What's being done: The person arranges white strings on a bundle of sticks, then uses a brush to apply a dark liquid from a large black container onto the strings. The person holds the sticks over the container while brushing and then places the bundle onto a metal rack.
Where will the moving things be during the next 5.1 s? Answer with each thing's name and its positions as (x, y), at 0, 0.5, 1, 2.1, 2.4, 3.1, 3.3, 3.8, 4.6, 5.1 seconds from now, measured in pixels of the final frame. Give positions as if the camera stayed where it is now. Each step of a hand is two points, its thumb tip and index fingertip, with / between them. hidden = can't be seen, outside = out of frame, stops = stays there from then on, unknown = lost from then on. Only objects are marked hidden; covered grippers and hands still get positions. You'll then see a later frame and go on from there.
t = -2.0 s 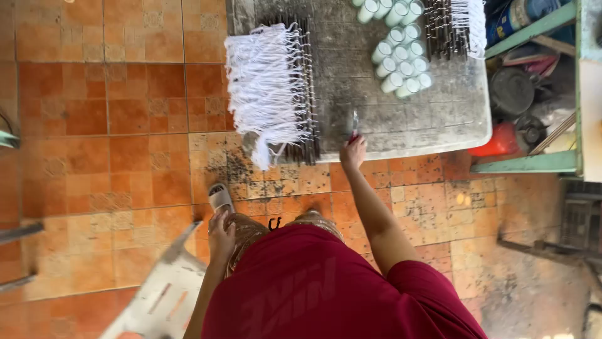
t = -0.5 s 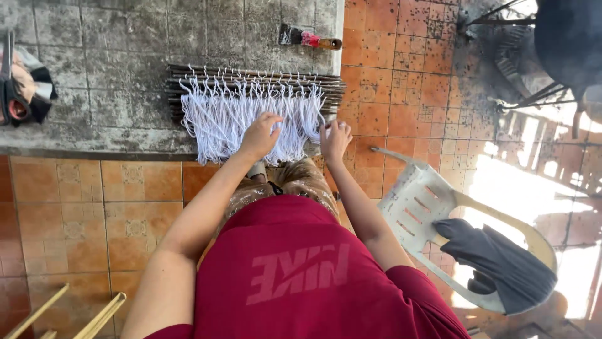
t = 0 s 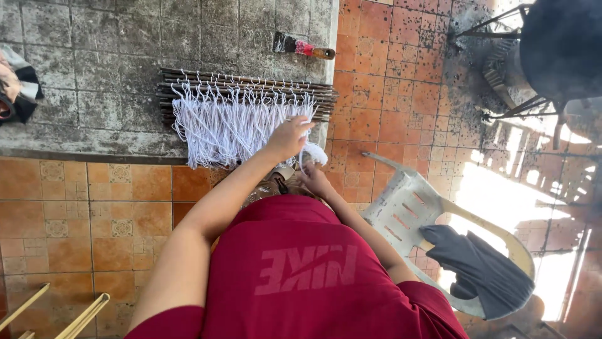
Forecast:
left hand: (304, 137)/(316, 127) (312, 184)/(305, 177) (251, 152)/(257, 137) (172, 84)/(169, 81) (167, 82)/(164, 80) (174, 82)/(168, 85) (176, 83)/(168, 84) (176, 73)/(169, 80) (181, 82)/(176, 81) (180, 78)/(175, 75)
right hand: (297, 175)/(298, 168) (308, 137)/(311, 133) (290, 179)/(294, 180) (337, 101)/(340, 100) (339, 98)/(342, 97) (336, 96)/(341, 94) (337, 96)/(341, 95) (343, 92)/(346, 93) (344, 95)/(342, 93) (342, 94)/(339, 91)

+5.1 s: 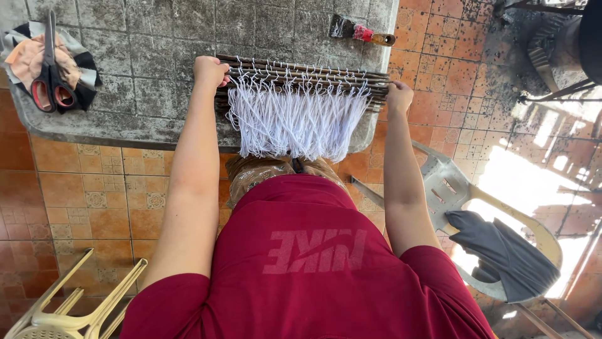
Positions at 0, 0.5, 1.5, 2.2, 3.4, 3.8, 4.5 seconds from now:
small bundle of sticks with white strings: hidden hidden (304, 78) (310, 80) (310, 94) (315, 95) (310, 94)
left hand: (227, 66)/(220, 62) (230, 67)/(222, 63) (232, 75)/(221, 69) (232, 70)/(231, 70) (222, 88)/(221, 85) (221, 87)/(221, 85) (230, 86)/(230, 83)
right hand: (393, 85)/(389, 82) (393, 84)/(404, 86) (394, 88)/(406, 84) (394, 87)/(404, 83) (410, 91)/(399, 84) (389, 100)/(390, 100) (390, 98)/(389, 102)

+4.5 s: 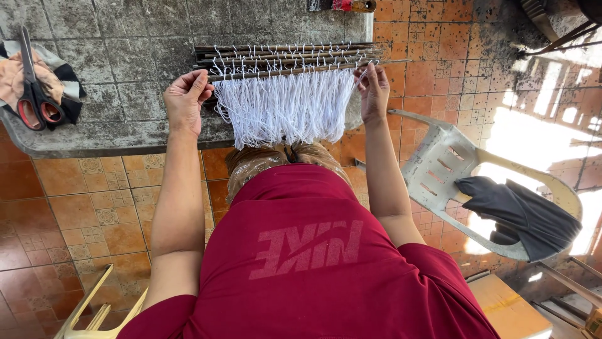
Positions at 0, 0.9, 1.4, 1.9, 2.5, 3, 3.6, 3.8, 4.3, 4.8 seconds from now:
small bundle of sticks with white strings: (287, 72) (319, 117) (312, 157) (302, 141) (286, 80) (285, 76) (287, 95) (284, 100) (283, 91) (283, 87)
left hand: (204, 74)/(204, 72) (215, 108)/(214, 105) (222, 152)/(220, 149) (218, 136)/(217, 134) (202, 81)/(201, 79) (203, 76)/(184, 71) (198, 93)/(193, 95) (198, 101)/(194, 103) (198, 90)/(186, 84) (197, 86)/(192, 81)
right hand: (371, 63)/(370, 68) (335, 144)/(332, 143) (410, 135)/(395, 119) (340, 150)/(330, 161) (382, 71)/(377, 66) (371, 64)/(374, 62) (375, 83)/(377, 84) (368, 84)/(370, 87) (366, 79)/(376, 69) (370, 75)/(372, 71)

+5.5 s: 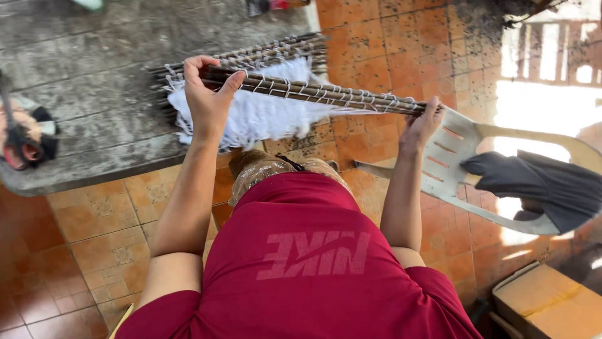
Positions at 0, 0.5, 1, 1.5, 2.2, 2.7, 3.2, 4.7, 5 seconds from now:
small bundle of sticks with white strings: (318, 92) (496, 135) (550, 101) outside outside outside outside outside outside
left hand: (242, 73)/(215, 65) (459, 88)/(437, 75) (552, 25)/(535, 4) outside outside outside unknown
right hand: (438, 98)/(433, 105) (581, 180)/(568, 184) (585, 187)/(575, 190) outside outside outside outside outside outside

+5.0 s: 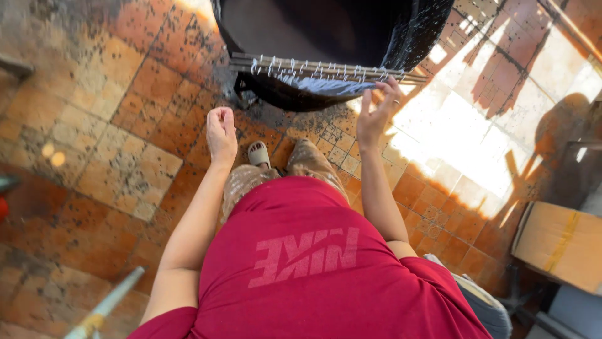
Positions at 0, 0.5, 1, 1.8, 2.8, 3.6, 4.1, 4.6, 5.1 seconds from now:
paint scraper with red and wooden handle: outside outside outside outside (247, 102) (300, 100) (299, 102) (299, 108) (298, 110)
small bundle of sticks with white strings: (326, 72) (326, 72) (326, 72) (326, 72) (326, 72) (314, 77) (306, 76) (311, 81) (315, 81)
single stick with white strings: hidden hidden hidden hidden hidden hidden (320, 74) (310, 67) (302, 61)
left hand: (229, 113)/(228, 116) (241, 200)/(240, 199) (216, 297)/(220, 294) outside (235, 128)/(234, 116) (296, 79)/(294, 76) (295, 75)/(295, 75) unknown
right hand: (366, 92)/(374, 87) (287, 172)/(285, 170) (260, 266)/(256, 264) (204, 315)/(200, 308) (238, 103)/(229, 106) (285, 91)/(304, 65) (282, 94)/(305, 70) (284, 100)/(305, 76) (285, 102)/(306, 79)

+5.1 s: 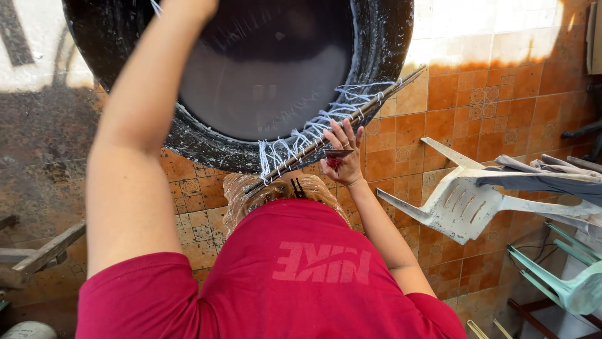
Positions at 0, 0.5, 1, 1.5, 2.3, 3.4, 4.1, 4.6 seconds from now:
paint scraper with red and wooden handle: (334, 161) (336, 164) (337, 165) (338, 168) (338, 169) (329, 15) (341, 17) (338, 27)
small bundle of sticks with white strings: (334, 131) (338, 131) (341, 131) (342, 134) (343, 136) (309, 154) stops
single stick with white strings: (290, 81) (277, 73) (273, 76) (274, 79) (278, 86) (218, 49) (225, 32) (222, 42)
left hand: (240, 21)/(227, 11) (271, 82)/(267, 79) (269, 83)/(265, 81) (270, 85)/(267, 83) (272, 95)/(270, 93) (218, 52)/(218, 48) (300, 33)/(288, 13) (299, 36)/(291, 25)
right hand: (318, 161)/(322, 130) (323, 162)/(325, 135) (323, 164)/(325, 137) (324, 167)/(326, 140) (325, 168)/(327, 141) (316, 33)/(322, 12) (325, 41)/(333, 29) (322, 50)/(329, 38)

